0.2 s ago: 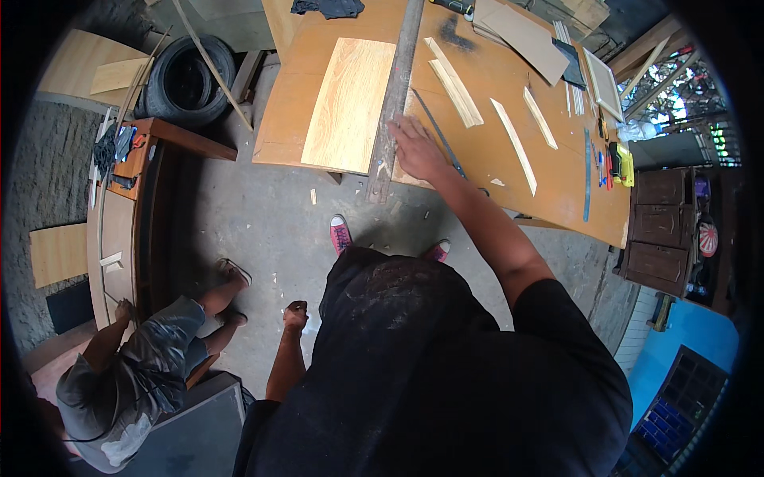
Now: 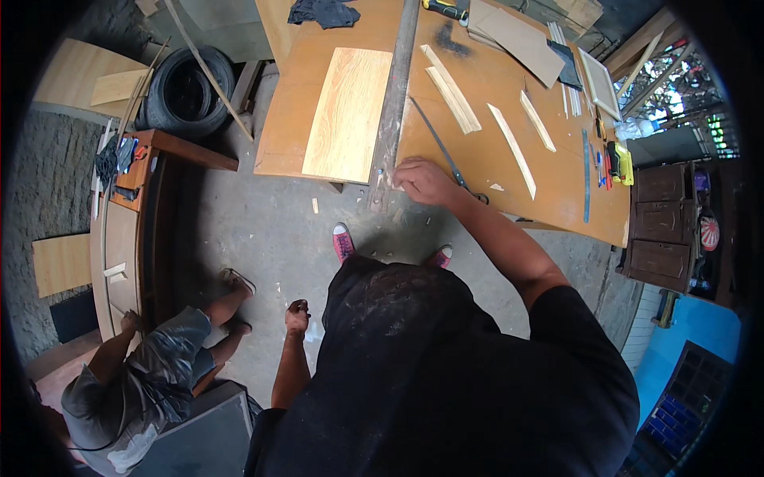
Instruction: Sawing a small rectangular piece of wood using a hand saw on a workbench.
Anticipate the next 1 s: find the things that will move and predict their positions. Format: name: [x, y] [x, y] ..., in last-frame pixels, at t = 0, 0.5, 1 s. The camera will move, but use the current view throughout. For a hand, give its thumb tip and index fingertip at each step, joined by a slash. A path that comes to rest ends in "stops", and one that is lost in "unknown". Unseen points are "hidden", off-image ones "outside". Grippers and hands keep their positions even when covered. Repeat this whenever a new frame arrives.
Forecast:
left hand: [304, 304]/[306, 305] [306, 311]/[304, 311] [334, 284]/[328, 277]
right hand: [400, 179]/[382, 168] [417, 221]/[418, 221] [484, 228]/[481, 223]

